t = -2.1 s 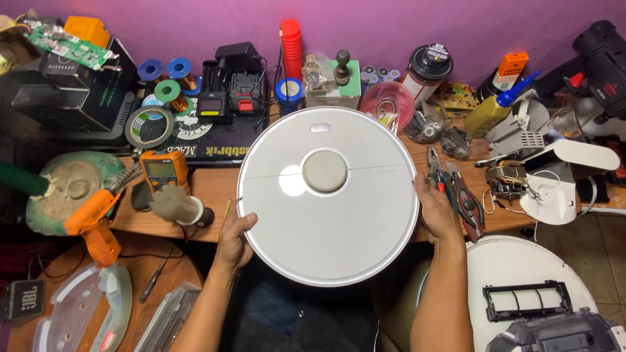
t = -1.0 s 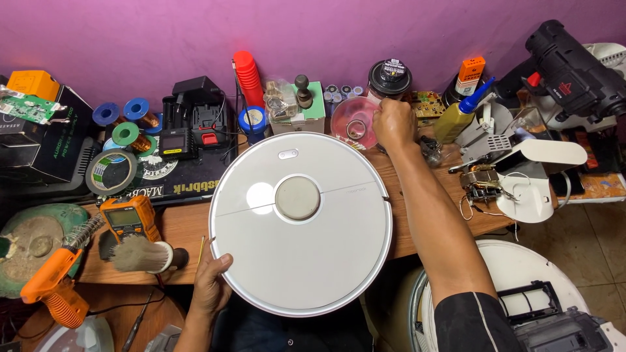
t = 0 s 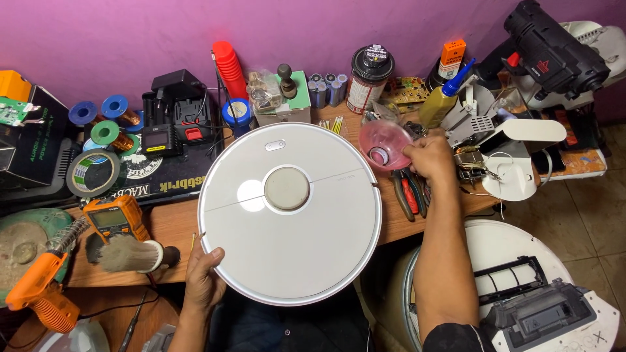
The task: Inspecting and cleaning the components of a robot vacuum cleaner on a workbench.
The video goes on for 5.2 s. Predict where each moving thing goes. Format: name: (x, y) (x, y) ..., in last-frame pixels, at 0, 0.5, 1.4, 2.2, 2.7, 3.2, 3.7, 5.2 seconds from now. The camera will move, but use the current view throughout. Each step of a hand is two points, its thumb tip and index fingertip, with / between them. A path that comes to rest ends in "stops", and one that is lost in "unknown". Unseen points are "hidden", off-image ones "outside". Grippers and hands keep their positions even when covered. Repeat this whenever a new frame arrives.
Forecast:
white round robot vacuum: (290, 214) (292, 213) (293, 214) (289, 212) (291, 213) (291, 214) (291, 212) (424, 271)
pink plastic bowl: (385, 145) (387, 151) (398, 141) (386, 152) (388, 151) (432, 107) (435, 112) (435, 112)
clear bag of yellow cotton swabs: (332, 125) (332, 125) (330, 112) (382, 142) (384, 144) (433, 105) stops
left hand: (219, 251)/(217, 226) (221, 251)/(217, 228) (220, 250)/(215, 229) (220, 251)/(217, 228) (222, 250)/(217, 227) (221, 251)/(219, 228) (221, 252)/(218, 229) (276, 349)/(274, 277)
right hand: (403, 151)/(407, 154) (402, 153)/(409, 157) (335, 122)/(338, 107) (398, 140)/(406, 140) (405, 156)/(415, 148) (452, 120)/(465, 110) (438, 131)/(448, 142) (524, 261)/(517, 254)

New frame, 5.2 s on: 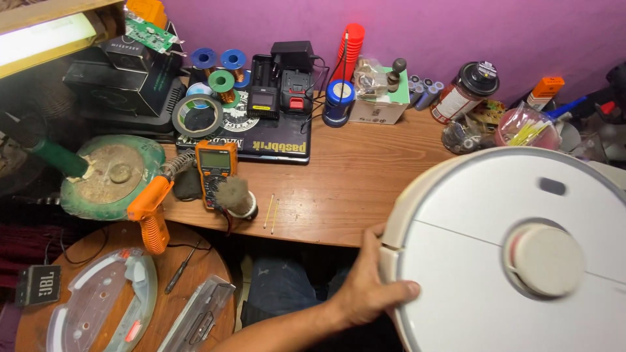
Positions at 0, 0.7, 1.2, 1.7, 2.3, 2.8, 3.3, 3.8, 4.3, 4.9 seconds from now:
white round robot vacuum: (523, 269) (390, 191) (390, 185) (390, 182) (392, 182) (390, 183) (392, 180) (395, 179) stops
left hand: (411, 287)/(392, 231) (318, 201)/(309, 179) (317, 186)/(311, 167) (323, 182)/(315, 166) (329, 181)/(320, 165) (337, 180)/(323, 166) (330, 189)/(297, 177) (358, 227)/(323, 207) (356, 233)/(308, 204) (359, 204)/(354, 201)
right hand: (606, 292)/(594, 286) (459, 189)/(461, 190) (458, 188)/(460, 189) (457, 185)/(459, 188) (456, 184)/(458, 187) (455, 185)/(454, 192) (425, 224)/(430, 207) (389, 250)/(394, 242) (411, 230)/(411, 230) (439, 160)/(448, 158)

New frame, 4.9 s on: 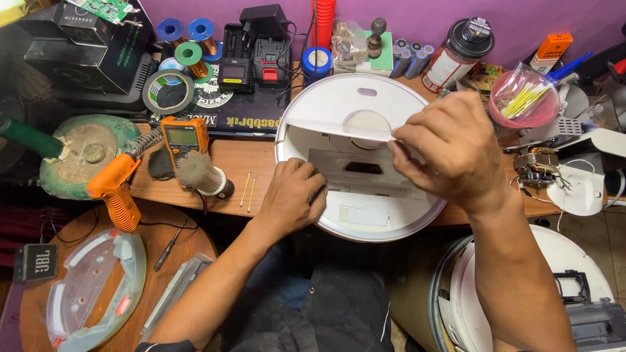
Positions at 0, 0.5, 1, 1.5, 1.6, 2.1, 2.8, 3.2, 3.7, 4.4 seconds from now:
dusting brush with black and white handle: (205, 177) (205, 177) (205, 177) (207, 180) (208, 180) (251, 216) (381, 158) (433, 173) (385, 203) (249, 202)
left hand: (324, 188)/(319, 186) (322, 192)/(316, 191) (292, 200)/(296, 185) (226, 186)/(170, 161) (217, 185)/(180, 165) (216, 212)/(207, 205) (268, 194)/(259, 177) (284, 195)/(277, 178) (284, 203)/(282, 186) (254, 213)/(247, 195)
right hand: (389, 137)/(398, 134) (402, 80)/(411, 82) (495, 149)/(504, 141) (308, 260)/(301, 248) (281, 271)/(275, 261) (276, 245)/(285, 210) (390, 185)/(399, 173) (427, 193)/(433, 179) (398, 225)/(406, 207) (253, 235)/(266, 209)

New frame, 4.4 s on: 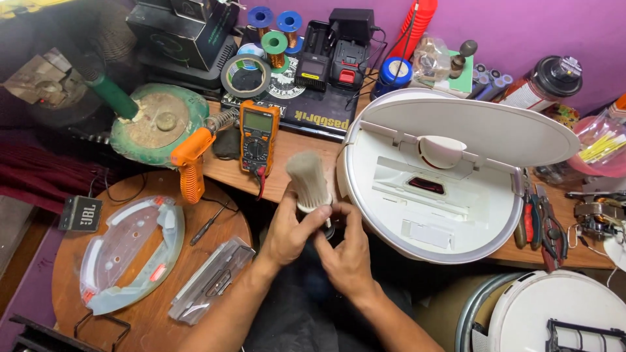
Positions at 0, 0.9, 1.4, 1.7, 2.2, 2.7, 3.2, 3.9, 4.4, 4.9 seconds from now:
dusting brush with black and white handle: (313, 194) (282, 159) stops
clear dustbin with filter: (211, 281) (211, 281) (202, 274) (201, 278) (196, 275) (219, 254) (277, 225) (430, 190) (457, 192) (471, 188)
left hand: (321, 205)/(313, 186) (217, 231)/(214, 222) (185, 286)/(169, 278) (188, 301)/(152, 305) (174, 301)/(144, 294) (180, 271)/(146, 253) (213, 239)/(192, 206) (368, 192)/(357, 155) (397, 191)/(392, 169) (421, 200)/(406, 158)
right hand: (316, 227)/(332, 205) (275, 181)/(290, 147) (222, 250)/(217, 230) (220, 258)/(234, 231) (222, 254)/(238, 233) (267, 240)/(273, 224) (337, 239)/(347, 200) (485, 229)/(507, 197) (509, 238)/(542, 209) (516, 231)/(555, 198)

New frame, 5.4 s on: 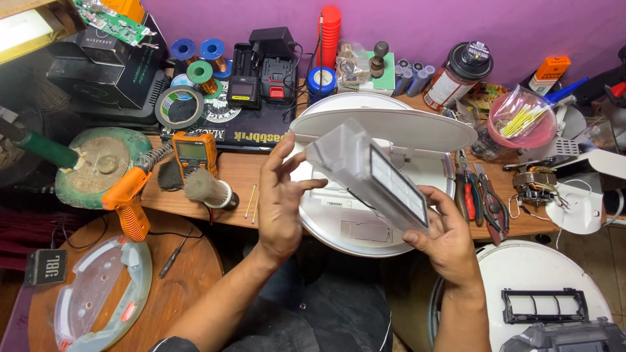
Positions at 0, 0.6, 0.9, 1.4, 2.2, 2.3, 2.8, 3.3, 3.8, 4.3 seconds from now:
clear dustbin with filter: (370, 179) (388, 203) (384, 196) (382, 184) (379, 183) stops
left hand: (306, 189)/(291, 143) (312, 185)/(323, 153) (341, 200)/(330, 155) (341, 192)/(332, 151) (336, 199)/(331, 166) (335, 199)/(330, 168) (333, 202)/(328, 174) (331, 202)/(329, 175) (334, 200)/(331, 176) (356, 211)/(339, 170)
right hand: (401, 234)/(420, 188) (415, 244)/(452, 202) (419, 224)/(443, 189) (422, 206)/(431, 181) (417, 209)/(425, 191) (416, 209)/(423, 192) (413, 212)/(416, 198) (411, 212)/(413, 200) (414, 211)/(413, 200) (408, 215)/(404, 184)

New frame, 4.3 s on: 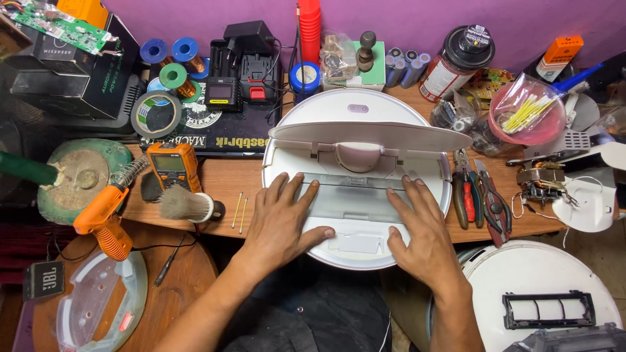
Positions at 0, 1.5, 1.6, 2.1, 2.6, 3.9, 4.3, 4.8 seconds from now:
clear dustbin with filter: (356, 198) (350, 204) (348, 207) (343, 213) (344, 217) (350, 216) (346, 222) (346, 222)
left hand: (334, 231)/(316, 184) (356, 262)/(339, 192) (357, 263)/(338, 193) (342, 255)/(318, 190) (331, 233)/(309, 191) (342, 194)/(337, 161) (329, 205)/(308, 168) (294, 230)/(280, 199)
right hand: (392, 230)/(386, 196) (363, 233)/(371, 194) (362, 232)/(371, 193) (390, 229)/(397, 194) (401, 221)/(411, 190) (380, 193)/(387, 166) (391, 198)/(417, 174) (421, 218)/(426, 207)

